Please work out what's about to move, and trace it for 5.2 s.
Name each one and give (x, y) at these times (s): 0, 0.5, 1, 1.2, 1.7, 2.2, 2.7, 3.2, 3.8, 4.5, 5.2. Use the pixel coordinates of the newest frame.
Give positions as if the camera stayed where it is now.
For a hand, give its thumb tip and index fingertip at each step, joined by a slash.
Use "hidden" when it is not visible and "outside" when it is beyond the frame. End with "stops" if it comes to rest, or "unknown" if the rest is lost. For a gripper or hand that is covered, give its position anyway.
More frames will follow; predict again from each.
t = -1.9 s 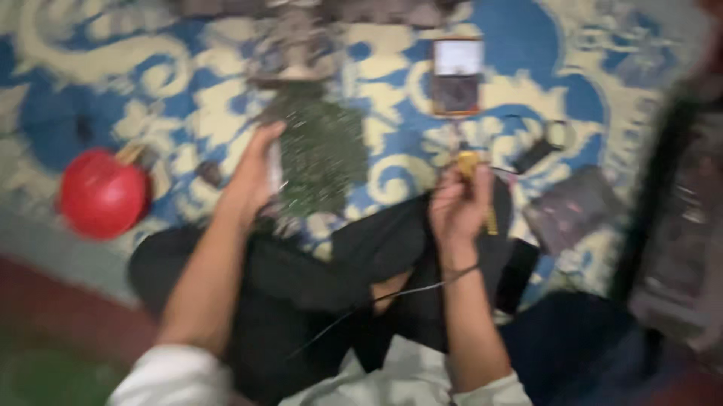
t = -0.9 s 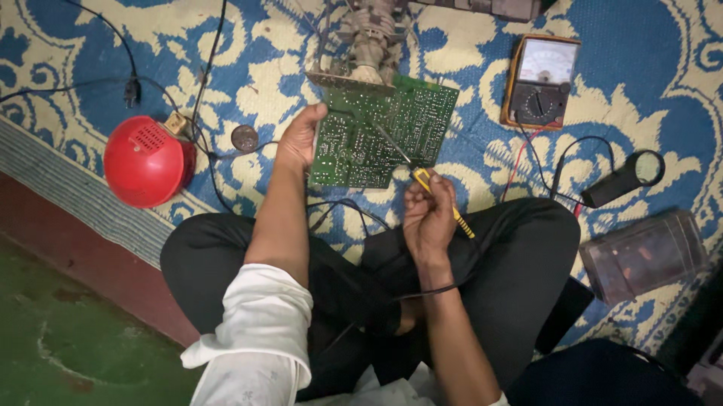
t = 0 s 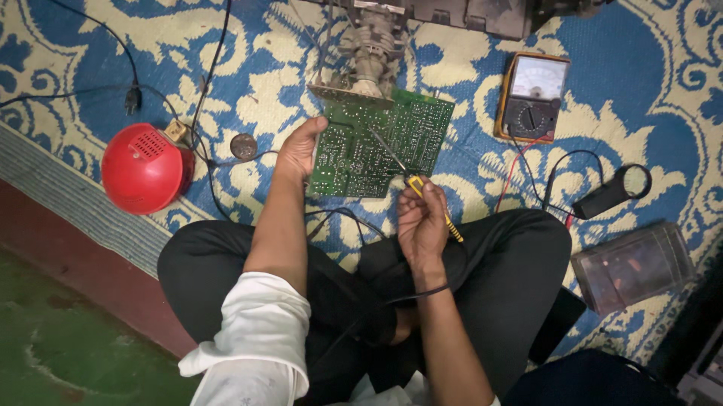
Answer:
yellow soldering iron: (420, 189) (419, 189) (420, 190) (421, 189) (417, 188) (418, 186) (419, 186) (405, 199) stops
right hand: (430, 185)/(424, 177) (430, 185)/(424, 177) (430, 188)/(424, 180) (429, 188)/(425, 180) (427, 186)/(421, 180) (425, 184)/(421, 177) (419, 187)/(420, 177) (395, 194)/(401, 184) stops

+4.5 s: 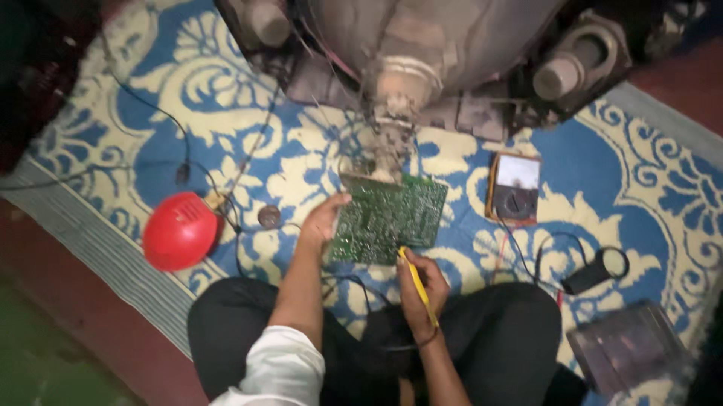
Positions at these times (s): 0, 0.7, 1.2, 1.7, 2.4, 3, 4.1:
yellow soldering iron: (412, 271) (415, 271) (408, 275) (414, 273) (416, 273) (410, 273) (393, 279)
right hand: (402, 262)/(407, 252) (405, 264)/(409, 256) (398, 268)/(403, 259) (405, 265)/(409, 256) (407, 264)/(410, 255) (401, 266)/(404, 257) (384, 270)/(387, 260)

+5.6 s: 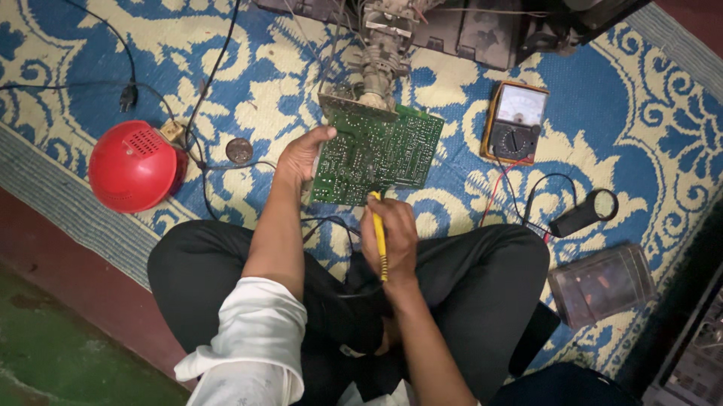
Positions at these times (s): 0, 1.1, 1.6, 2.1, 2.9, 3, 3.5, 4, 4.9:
yellow soldering iron: (377, 217) (392, 215) (401, 212) (407, 202) stops
right hand: (369, 209)/(374, 199) (382, 207)/(387, 198) (392, 204)/(396, 195) (411, 200)/(410, 193) (419, 199)/(414, 194) (419, 199)/(414, 193) (418, 198)/(410, 194) stops

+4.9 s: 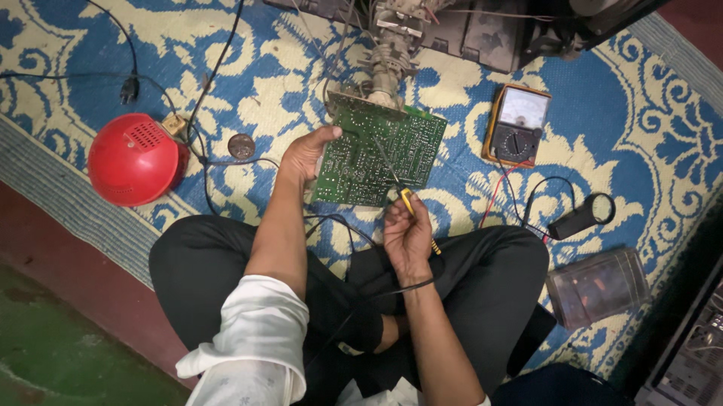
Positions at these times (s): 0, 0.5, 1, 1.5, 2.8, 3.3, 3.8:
yellow soldering iron: (408, 201) (409, 201) (407, 211) (394, 216) (385, 212) (414, 217) (496, 248)
left hand: (338, 131)/(355, 133) (337, 131)/(354, 132) (337, 131)/(350, 133) (338, 129)/(351, 131) (336, 127)/(347, 126) (339, 125)/(339, 123) (330, 114)/(341, 124)
right hand: (415, 196)/(409, 197) (417, 197)/(412, 197) (398, 202)/(399, 195) (385, 204)/(389, 196) (373, 203)/(377, 196) (409, 204)/(413, 197) (511, 242)/(500, 249)

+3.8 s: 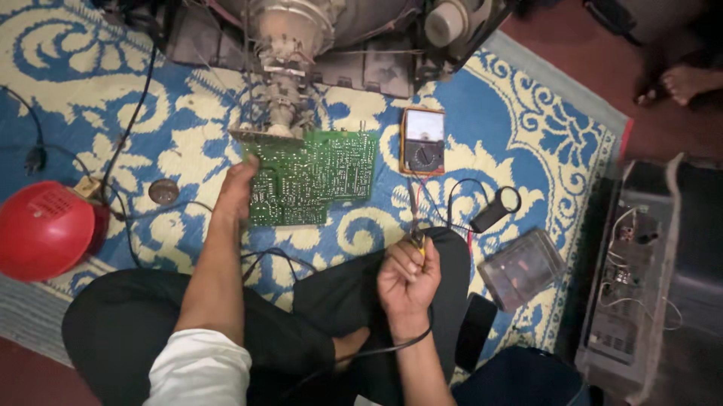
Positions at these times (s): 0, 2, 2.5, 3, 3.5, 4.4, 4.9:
yellow soldering iron: (420, 248) outside outside stops
red extension cord reel: (47, 230) (47, 230) (47, 230) (49, 224) (35, 236) (30, 242) (51, 255)
beige plug: (88, 188) (88, 188) (88, 188) (88, 188) (91, 201) (126, 256) (116, 247)
left hand: (255, 155)/(268, 163) outside outside (101, 239)/(13, 182) (97, 248)/(11, 195) (97, 246)/(5, 205) (90, 264)/(39, 221)
right hand: (432, 241)/(423, 248) (417, 252)/(419, 244) (298, 265)/(305, 260) (203, 247)/(206, 245) (78, 189)/(87, 192) (121, 240)/(115, 241) (112, 238)/(114, 236)

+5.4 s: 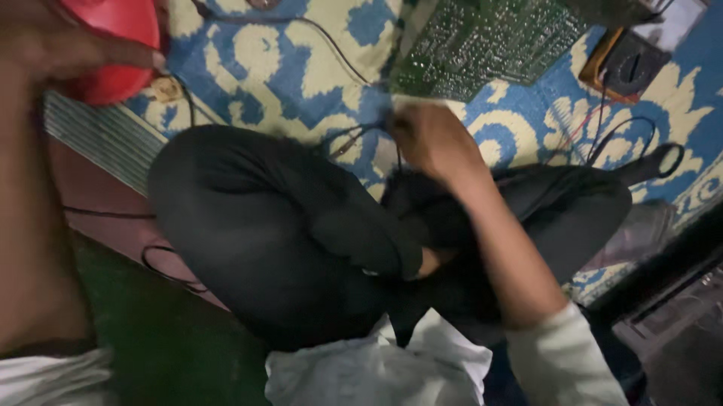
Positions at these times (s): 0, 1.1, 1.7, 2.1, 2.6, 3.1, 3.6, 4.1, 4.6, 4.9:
red extension cord reel: hidden outside outside outside outside outside outside outside (102, 25) (123, 40)
multimeter test leads: hidden hidden hidden hidden hidden hidden hidden hidden (719, 205) (639, 172)
right hand: (391, 133)/(391, 118) (232, 23)/(231, 13) (333, 87)/(330, 84) outside outside outside outside outside (468, 227)/(460, 217) (618, 143)/(617, 141)

